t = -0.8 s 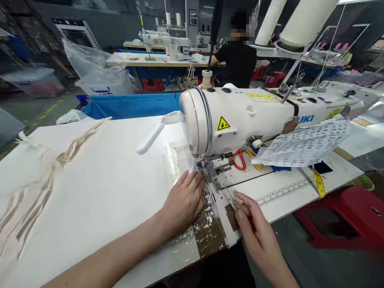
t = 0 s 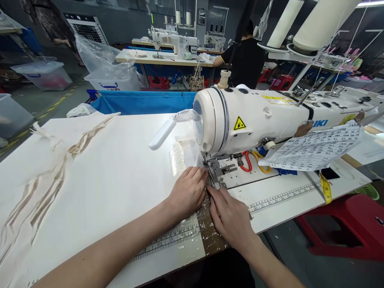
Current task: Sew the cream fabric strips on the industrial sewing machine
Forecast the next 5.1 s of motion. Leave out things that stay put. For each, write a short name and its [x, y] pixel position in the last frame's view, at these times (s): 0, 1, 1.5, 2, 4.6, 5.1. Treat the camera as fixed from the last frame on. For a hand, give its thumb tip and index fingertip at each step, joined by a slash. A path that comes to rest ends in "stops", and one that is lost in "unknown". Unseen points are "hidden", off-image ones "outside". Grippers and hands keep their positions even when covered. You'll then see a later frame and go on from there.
sheer cream fabric piece: [191, 154] [188, 145] stops
sheer cream fabric piece: hidden hidden outside [132, 213] [222, 215] [231, 222]
left hand: [206, 185]/[209, 173] [183, 191]/[191, 180] outside [145, 250]/[151, 242] [211, 192]/[211, 177] [211, 193]/[212, 178]
right hand: [214, 198]/[207, 188] [214, 216]/[207, 195] unknown

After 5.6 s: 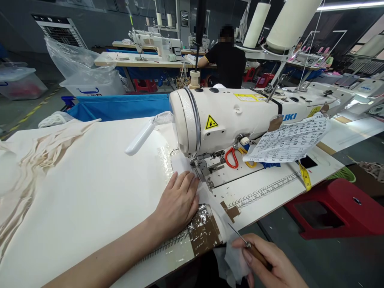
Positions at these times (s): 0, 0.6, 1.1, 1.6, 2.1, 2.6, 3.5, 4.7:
wooden-handled awl: [249, 246] [234, 225] [233, 231] [232, 237] [224, 228] [223, 235] [209, 187] hidden
sheer cream fabric piece: [220, 220] [214, 216] [211, 214] [208, 212] [207, 210] [208, 206] [203, 193] [198, 191]
left hand: [198, 194]/[199, 178] [190, 186]/[196, 176] [190, 190]/[196, 177] [190, 184]/[194, 171] [195, 192]/[199, 179] [191, 183]/[197, 173] [192, 174]/[194, 174] [193, 170]/[190, 173]
right hand: [243, 245]/[230, 244] [228, 231]/[218, 227] unknown

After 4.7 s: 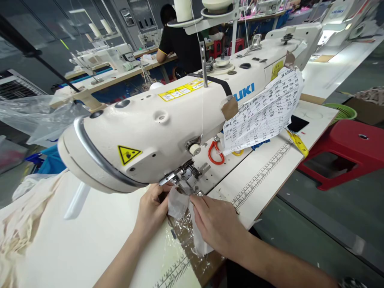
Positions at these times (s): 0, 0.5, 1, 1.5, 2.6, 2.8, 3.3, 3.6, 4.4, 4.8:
wooden-handled awl: hidden hidden hidden hidden [215, 229] [210, 221] [206, 209] [201, 207] [164, 252] [197, 208]
sheer cream fabric piece: [186, 210] [186, 209] [213, 234] [215, 235] [206, 260] [203, 256] [200, 244] [194, 240] [175, 227] [186, 223]
left hand: [173, 189]/[173, 192] [172, 196]/[180, 194] [177, 205]/[183, 191] [174, 210]/[183, 192] [168, 203]/[182, 192] [167, 202]/[178, 190] [168, 204]/[179, 190] [172, 207]/[182, 197] [176, 195]/[180, 192] [170, 190]/[175, 190]
right hand: [197, 207]/[190, 200] [203, 215]/[196, 206] unknown

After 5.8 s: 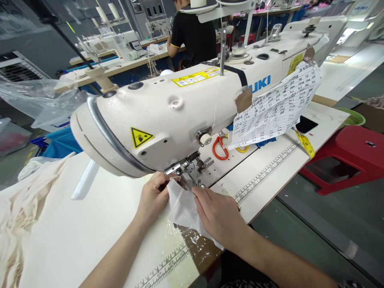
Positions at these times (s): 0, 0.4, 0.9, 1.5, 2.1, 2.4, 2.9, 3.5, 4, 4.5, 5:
wooden-handled awl: [193, 190] [193, 189] [192, 190] [192, 190] [219, 238] [219, 235] [212, 223] [205, 215] [196, 205] [203, 217] [219, 215]
sheer cream fabric piece: [184, 208] [184, 206] [184, 208] [184, 208] [200, 233] [200, 234] [198, 228] [197, 218] [190, 212] [183, 216] [169, 186]
left hand: [176, 180]/[178, 180] [176, 180]/[176, 180] [177, 181]/[177, 178] [172, 181]/[175, 183] [182, 198]/[189, 182] [182, 203]/[188, 183] [185, 205]/[187, 183] [188, 211]/[190, 189] [181, 200]/[183, 181] [180, 202]/[183, 185] [188, 205]/[187, 187]
right hand: [199, 199]/[192, 190] [199, 199]/[192, 190] [199, 199]/[192, 189] [199, 197]/[192, 188] [227, 242]/[213, 235] [227, 238]/[211, 226] [220, 228]/[207, 217] [213, 219]/[201, 210] [203, 211]/[194, 201] [204, 224]/[195, 214] [222, 224]/[211, 215]

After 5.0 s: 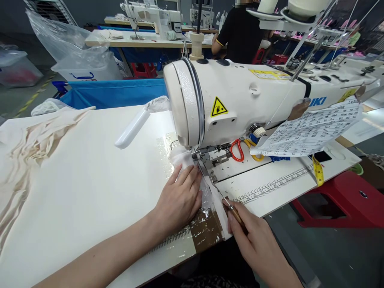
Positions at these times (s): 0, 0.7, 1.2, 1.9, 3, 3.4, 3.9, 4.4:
wooden-handled awl: [229, 206] [236, 206] [235, 201] [197, 188] [225, 242] outside [233, 255] [241, 280]
sheer cream fabric piece: [189, 166] [183, 161] [180, 156] [178, 148] [177, 143] stops
white elastic tape: [224, 222] [224, 223] [223, 222] [205, 180] [224, 207] outside outside outside
left hand: [201, 189]/[202, 174] [199, 193]/[203, 175] [199, 191]/[202, 173] [195, 182]/[197, 167] [188, 172]/[192, 165] outside unknown
right hand: [232, 214]/[221, 204] [236, 213]/[226, 203] [234, 208]/[229, 192] [201, 194]/[195, 186] [218, 239]/[213, 239] outside [219, 265]/[217, 251] [226, 286]/[223, 271]

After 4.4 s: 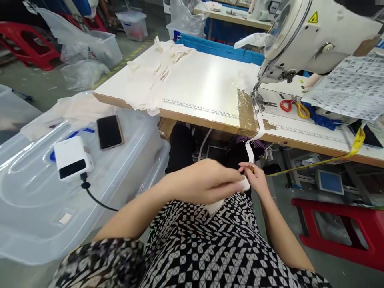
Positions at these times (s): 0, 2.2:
wooden-handled awl: [250, 167] [242, 98]
white elastic tape: [245, 184] [260, 97]
left hand: [238, 191]/[231, 188] [215, 90]/[216, 95]
right hand: [239, 165]/[238, 162] [246, 94]/[236, 99]

